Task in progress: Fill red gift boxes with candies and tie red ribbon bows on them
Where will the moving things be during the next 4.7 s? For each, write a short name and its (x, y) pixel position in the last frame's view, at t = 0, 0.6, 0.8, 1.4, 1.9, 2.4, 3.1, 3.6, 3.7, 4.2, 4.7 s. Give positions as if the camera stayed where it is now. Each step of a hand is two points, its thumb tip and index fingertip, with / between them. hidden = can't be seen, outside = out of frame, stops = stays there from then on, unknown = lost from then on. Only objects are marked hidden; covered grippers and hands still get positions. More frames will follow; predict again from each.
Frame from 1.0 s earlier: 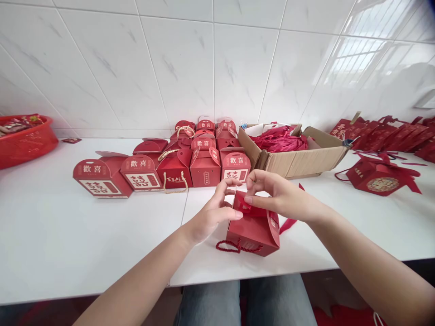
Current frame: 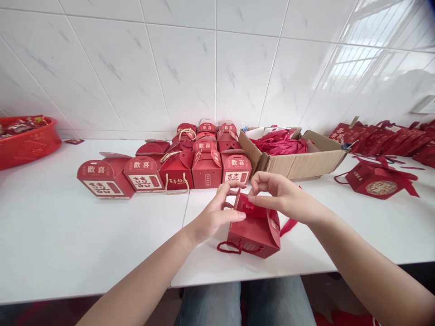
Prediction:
red satin ribbon: (262, 211) (260, 210) (260, 210) (257, 210) (258, 204) (269, 206) (273, 214) (276, 219) stops
left hand: (244, 215)/(246, 188) (243, 215)/(246, 190) (243, 215)/(246, 189) (238, 194)/(233, 206) (204, 167)/(204, 170) (187, 128)/(193, 135) (212, 78)/(216, 85) (250, 41)/(248, 57) (253, 36)/(252, 52) (277, 82)/(281, 47) (288, 73)/(247, 52)
right hand: (249, 199)/(257, 196) (246, 200)/(248, 195) (245, 197)/(247, 193) (248, 193)/(255, 190) (291, 248)/(279, 246) (317, 192)/(310, 201) (335, 150)/(328, 148) (328, 125)/(313, 145) (326, 125)/(316, 151) (335, 94)/(308, 104) (330, 87)/(312, 94)

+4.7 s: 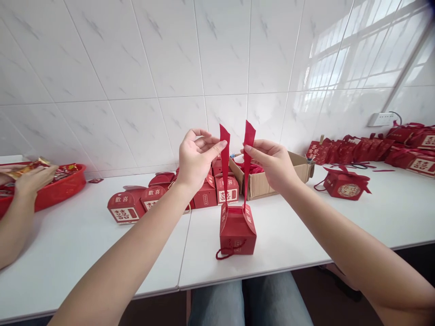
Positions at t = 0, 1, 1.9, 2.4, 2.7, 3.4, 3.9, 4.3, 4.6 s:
red satin ribbon: (235, 209) (235, 172) (237, 208) (232, 179) (231, 176) (230, 176) (233, 174) (234, 191) (231, 215)
left hand: (227, 144)/(210, 138) (241, 152)/(234, 142) (229, 174)/(228, 183) (233, 183)/(233, 180) (227, 179)/(227, 169) (225, 180)/(225, 171) (214, 171)/(207, 164) (196, 189)/(188, 181) (176, 220)/(166, 218)
right hand: (246, 146)/(243, 147) (239, 159)/(236, 166) (244, 178)/(237, 186) (242, 178)/(233, 181) (240, 176)/(235, 179) (234, 173)/(237, 181) (250, 168)/(248, 175) (273, 184)/(271, 190) (295, 217)/(297, 225)

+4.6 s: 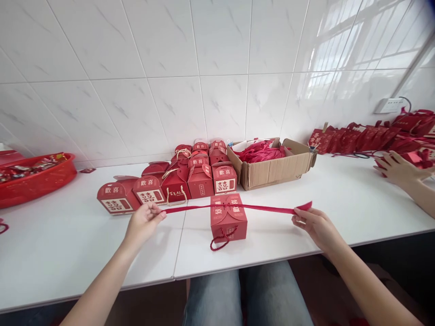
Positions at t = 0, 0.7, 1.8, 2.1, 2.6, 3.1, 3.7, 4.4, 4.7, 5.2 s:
left hand: (169, 211)/(158, 209) (192, 145)/(179, 129) (223, 198)/(223, 203) (223, 197)/(224, 202) (219, 202)/(222, 206) (218, 208)/(216, 210) (222, 200)/(222, 204) (216, 208)/(212, 212) (214, 208)/(211, 213) (215, 205)/(212, 210)
right hand: (294, 207)/(296, 216) (263, 137)/(258, 141) (224, 221)/(219, 200) (225, 222)/(218, 202) (226, 223)/(219, 197) (227, 223)/(220, 197) (240, 207)/(244, 208) (240, 210)/(250, 210) (236, 210)/(250, 212) (238, 207)/(251, 213)

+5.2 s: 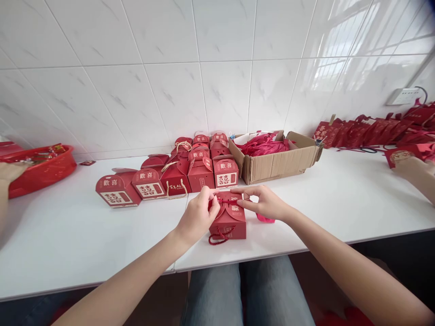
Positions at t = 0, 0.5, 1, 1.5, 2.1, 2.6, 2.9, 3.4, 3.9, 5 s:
red satin ribbon: (226, 202) (229, 201) (228, 204) (227, 202) (224, 206) (223, 205) (225, 204) (238, 205) (244, 207) (232, 197)
left hand: (215, 199)/(212, 204) (218, 199)/(217, 199) (205, 226)/(209, 227) (189, 184)/(195, 180) (212, 139)/(217, 140) (217, 124)/(223, 131) (188, 159)/(186, 160) (230, 205)/(231, 205) (229, 206)/(229, 206) (231, 193)/(230, 188)
right hand: (239, 202)/(252, 208) (246, 202)/(250, 200) (258, 224)/(254, 222) (271, 178)/(272, 181) (248, 131)/(241, 132) (239, 118)/(230, 124) (270, 144)/(265, 152) (240, 197)/(240, 195) (256, 208)/(248, 202) (228, 198)/(228, 189)

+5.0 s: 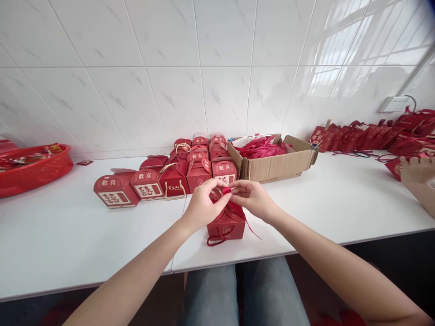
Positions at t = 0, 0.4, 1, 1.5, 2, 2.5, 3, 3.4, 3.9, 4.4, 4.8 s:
red satin ribbon: (230, 198) (230, 196) (227, 202) (219, 201) (227, 197) (227, 201) (227, 199) (226, 197) (225, 195) (232, 200) (229, 203)
left hand: (229, 194)/(228, 190) (226, 184)/(225, 187) (211, 198)/(196, 213) (215, 196)/(195, 205) (226, 174)/(229, 182) (225, 200)/(223, 198) (225, 202)/(221, 197) (223, 200)/(225, 194) (224, 200)/(221, 201) (225, 201)/(225, 202) (221, 202)/(228, 201)
right hand: (226, 199)/(226, 191) (227, 195)/(226, 197) (228, 200)/(229, 201) (228, 203)/(224, 206) (225, 204)/(229, 213) (227, 203)/(231, 197) (229, 204)/(225, 203) (228, 198)/(230, 209) (226, 192)/(233, 208) (233, 190)/(227, 182) (245, 190)/(235, 192)

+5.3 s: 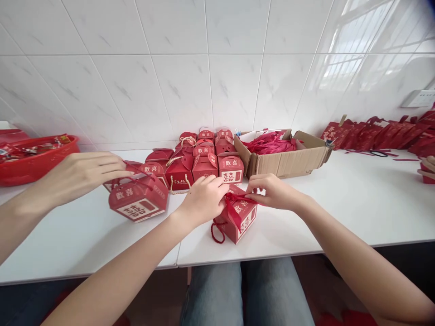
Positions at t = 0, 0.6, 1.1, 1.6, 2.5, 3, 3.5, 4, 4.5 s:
left hand: (220, 196)/(223, 197) (227, 200)/(229, 199) (224, 197)/(231, 192) (229, 203)/(226, 200) (238, 196)/(225, 197) (239, 201)/(228, 194) (239, 202)/(232, 196) (239, 201)/(231, 196) (235, 188)/(228, 197)
right hand: (247, 195)/(249, 202) (237, 200)/(229, 201) (243, 201)/(233, 192) (242, 197)/(243, 198) (237, 202)/(251, 196) (239, 189)/(252, 190) (243, 195)/(256, 194) (246, 187)/(261, 199) (247, 184)/(258, 195)

